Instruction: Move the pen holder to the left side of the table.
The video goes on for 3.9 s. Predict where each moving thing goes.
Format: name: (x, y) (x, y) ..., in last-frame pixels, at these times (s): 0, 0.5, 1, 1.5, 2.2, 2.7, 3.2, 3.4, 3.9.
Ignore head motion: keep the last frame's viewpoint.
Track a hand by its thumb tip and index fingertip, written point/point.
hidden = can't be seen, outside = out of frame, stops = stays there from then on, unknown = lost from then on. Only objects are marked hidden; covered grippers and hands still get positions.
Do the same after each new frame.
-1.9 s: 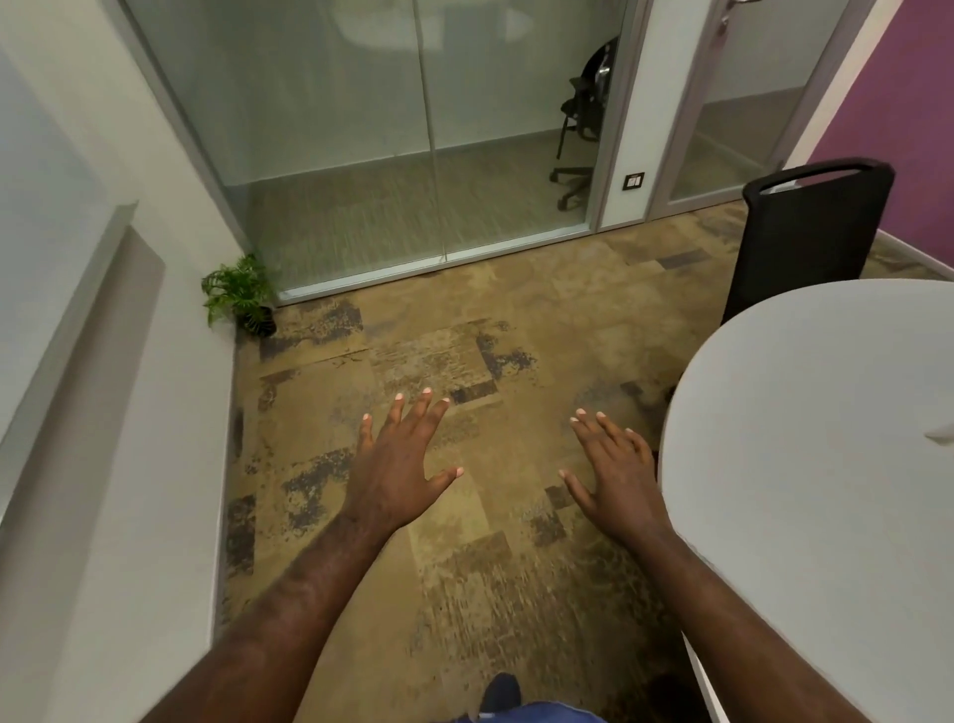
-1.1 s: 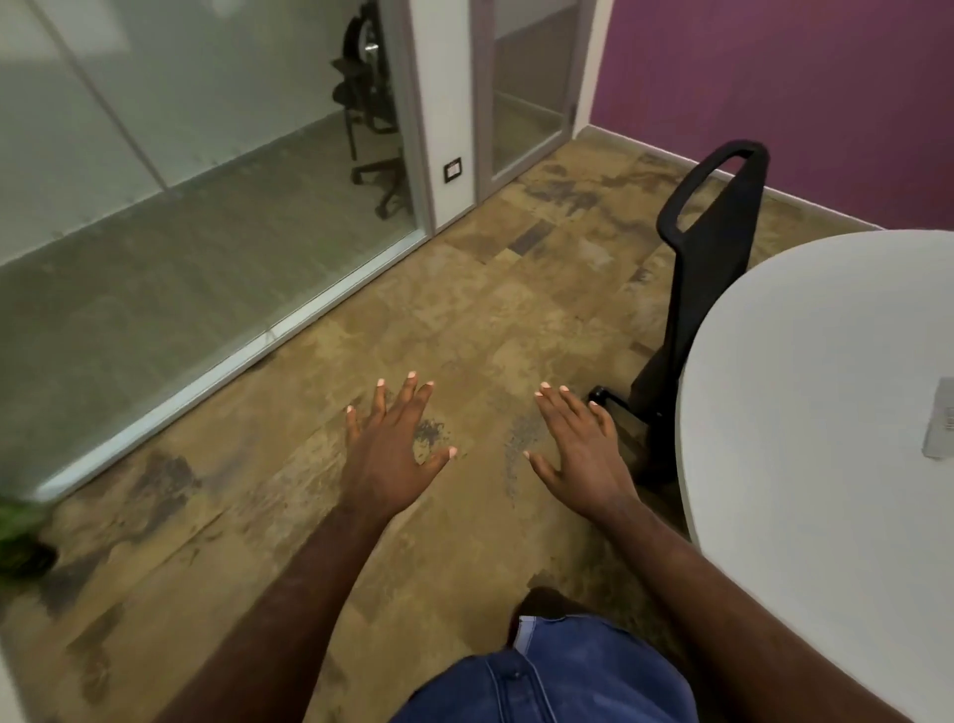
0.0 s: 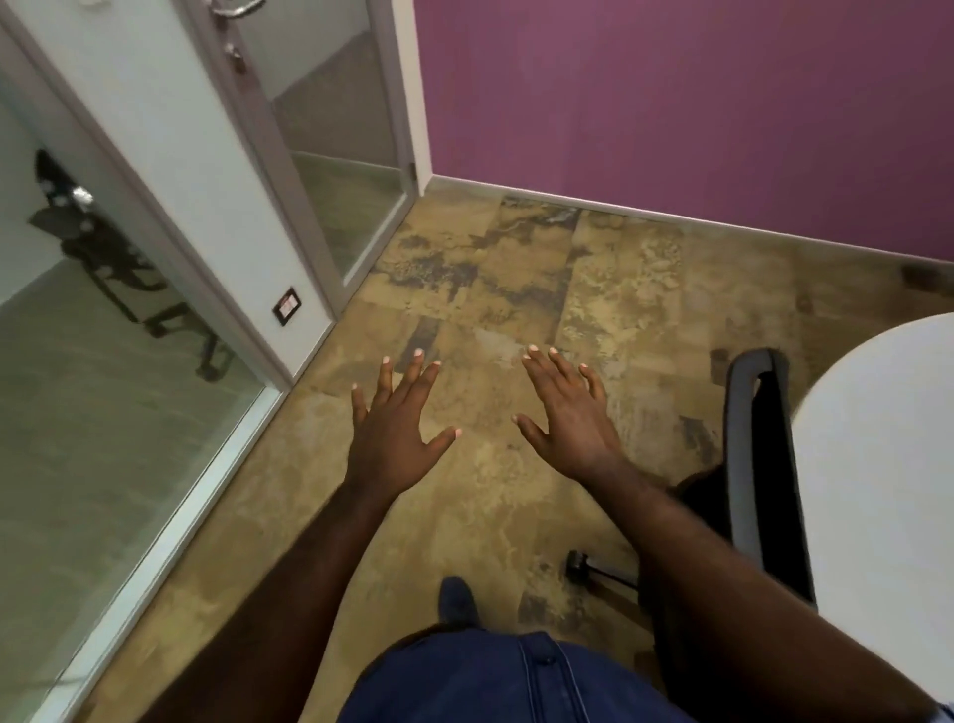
left hand: (462, 420)/(437, 354) (525, 249)/(518, 202) (651, 186)/(661, 146) (786, 185)/(823, 160) outside outside outside stops
right hand: (521, 410)/(532, 353) (578, 262)/(597, 225) (693, 212)/(722, 187) (816, 218)/(865, 208) outside outside outside outside outside

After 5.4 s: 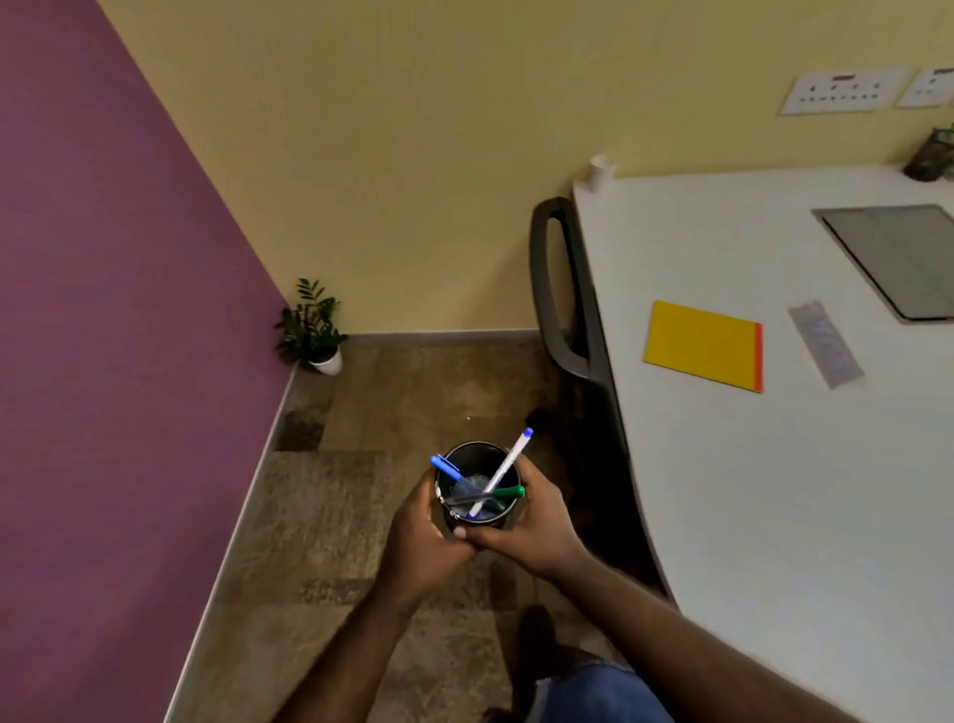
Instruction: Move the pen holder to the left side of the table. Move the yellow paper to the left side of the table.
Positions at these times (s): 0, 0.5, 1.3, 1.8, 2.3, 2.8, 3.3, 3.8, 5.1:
black mesh pen holder with pens: (479, 486) (397, 321) (473, 171) (565, 151) (635, 151) (688, 159) (758, 164) (776, 165) (769, 169)
left hand: (487, 533)/(471, 462) (401, 346)/(382, 297) (462, 184)/(470, 148) (550, 159)/(569, 124) (614, 146)/(641, 128) (668, 152)/(699, 140) (681, 197)/(713, 179) (665, 210)/(702, 191) (676, 202)/(703, 189)
right hand: (457, 524)/(480, 451) (385, 340)/(399, 289) (451, 161)/(485, 129) (544, 138)/(581, 118) (606, 128)/(653, 123) (665, 131)/(706, 124) (736, 149)/(774, 137) (758, 143)/(791, 150) (727, 208)/(767, 217)

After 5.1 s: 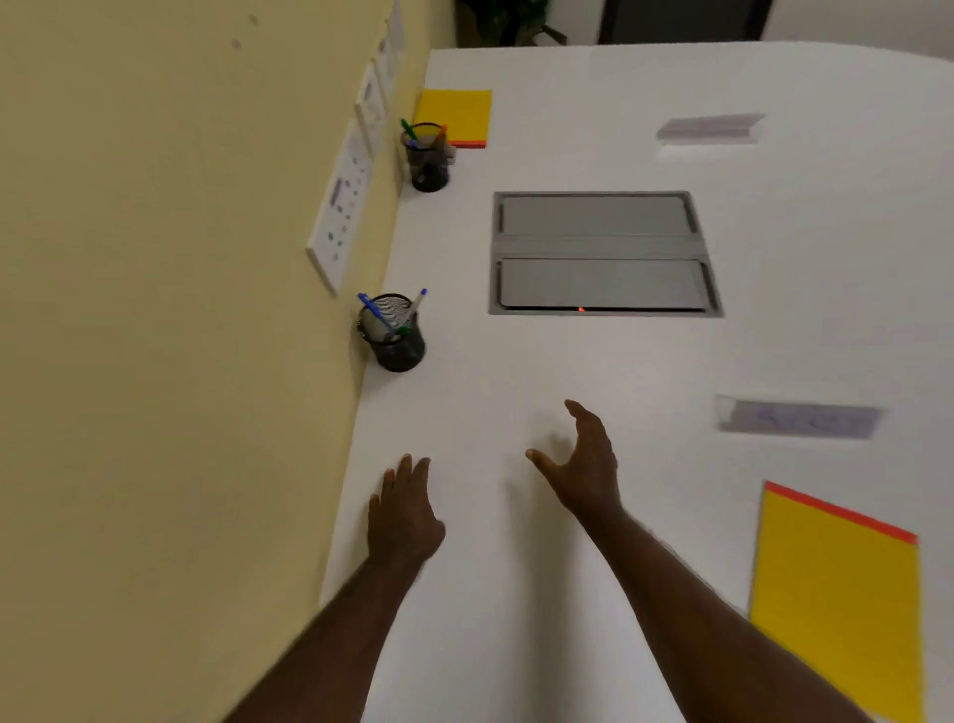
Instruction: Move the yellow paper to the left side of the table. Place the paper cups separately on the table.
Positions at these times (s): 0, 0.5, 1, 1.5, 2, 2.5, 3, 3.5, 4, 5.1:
yellow paper pad with red strip: (836, 604) (836, 604) (836, 607) (806, 592) (582, 527) (446, 456) (425, 458) (410, 464) stops
left hand: (438, 515)/(418, 453) (676, 558)/(649, 525) (778, 587)/(741, 566) (729, 570)/(727, 568) (510, 534)/(502, 512) (391, 495)/(370, 463) (417, 488)/(354, 455) (421, 498)/(376, 460) (451, 589)/(420, 533) outside/(303, 704)
right hand: (528, 453)/(571, 402) (810, 569)/(878, 569) (873, 640)/(930, 665) (861, 620)/(863, 621) (649, 548)/(651, 539) (495, 469)/(500, 462) (464, 468)/(472, 466) (460, 480)/(467, 473) (475, 527)/(476, 497) outside/(336, 651)

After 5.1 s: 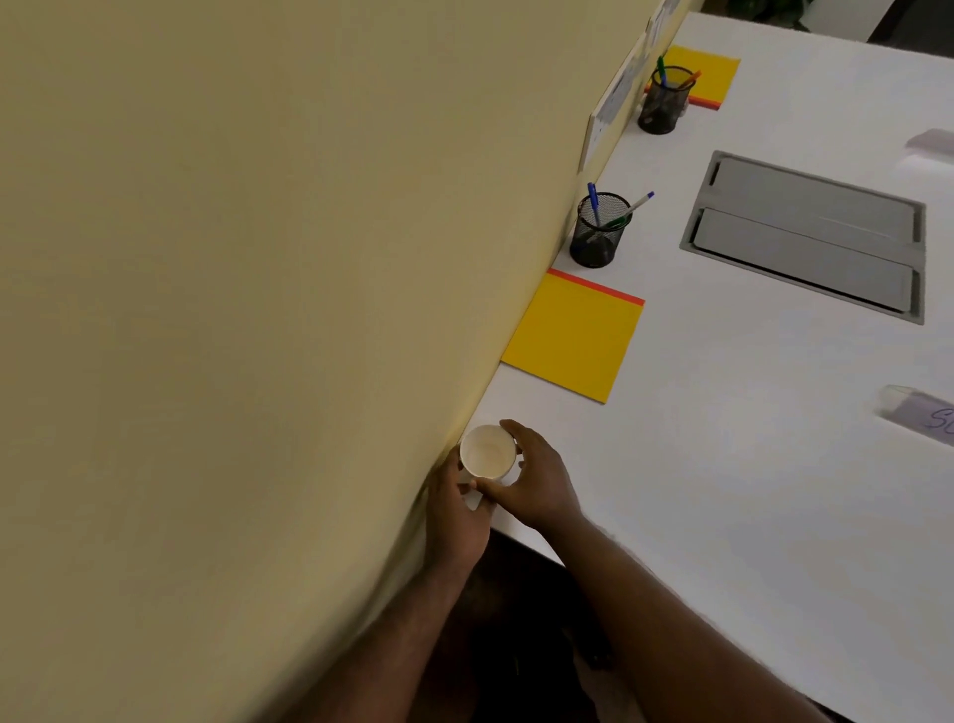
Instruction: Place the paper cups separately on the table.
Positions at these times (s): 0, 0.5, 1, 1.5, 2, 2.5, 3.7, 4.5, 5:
white paper cup: (489, 453) (620, 398) (803, 349) (871, 380) (935, 327) (919, 347) (876, 376) stops
white paper cup: hidden hidden hidden hidden (835, 350) (760, 337) outside hidden hidden
white paper cup: hidden hidden hidden hidden (781, 373) (718, 361) outside hidden hidden
left hand: (497, 495)/(463, 451) (609, 447)/(578, 385) (785, 398)/(770, 314) (856, 419)/(848, 347) (815, 394)/(803, 329) (744, 383)/(730, 322) outside unknown
right hand: (471, 482)/(505, 420) (595, 419)/(642, 369) (790, 358)/(840, 326) (852, 379)/(913, 365) (917, 323)/outside (889, 338)/outside outside unknown

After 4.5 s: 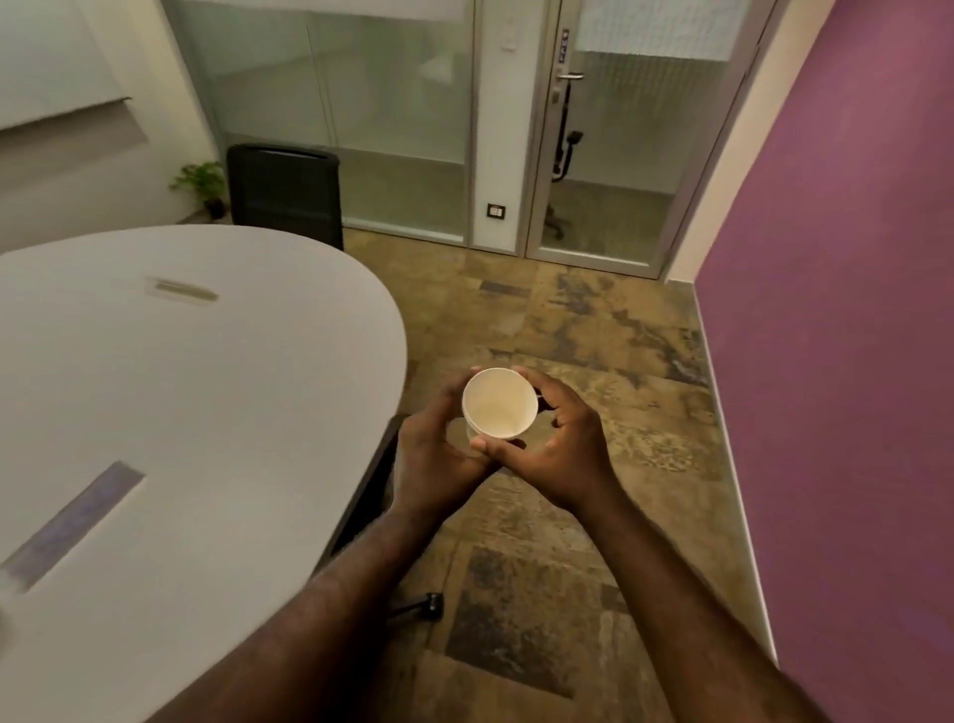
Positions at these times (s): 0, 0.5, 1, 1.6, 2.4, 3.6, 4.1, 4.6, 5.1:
white paper cup: (499, 404) (622, 366) (554, 272) (457, 222) (334, 227) (220, 289) stops
white paper cup: hidden hidden hidden (452, 227) (334, 232) (252, 259) (272, 237) (341, 192) (392, 153)
left hand: (523, 441)/(486, 370) (633, 390)/(609, 334) (565, 289)/(545, 253) (470, 231)/(445, 210) (350, 231)/(320, 227) (269, 255)/(233, 263) (291, 235)/(253, 237) (358, 192)/(324, 189) (403, 159)/(382, 144)
right hand: (473, 441)/(511, 365) (606, 381)/(634, 335) (542, 279)/(561, 253) (458, 221)/(456, 207) (340, 221)/(324, 212) (231, 289)/(209, 280) (279, 257)/(249, 233) (354, 186)/(335, 181) (398, 156)/(389, 145)

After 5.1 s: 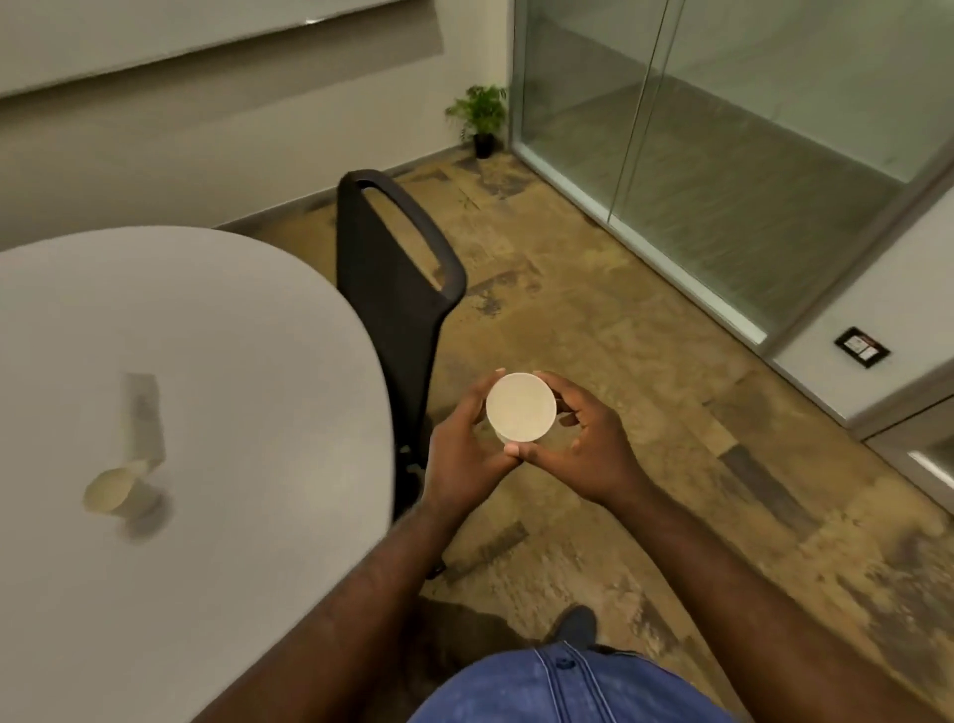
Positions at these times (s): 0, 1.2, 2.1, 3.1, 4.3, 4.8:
white paper cup: (520, 408) (547, 102) (351, 68) (128, 85) outside outside
left hand: (544, 434)/(511, 365) (553, 116)/(527, 92) (363, 78)/(334, 69) (150, 92)/(106, 89) (54, 271)/(43, 302) (73, 275)/(74, 311)
right hand: (515, 444)/(537, 367) (541, 101)/(544, 78) (356, 70)/(339, 57) (137, 77)/(107, 80) outside outside

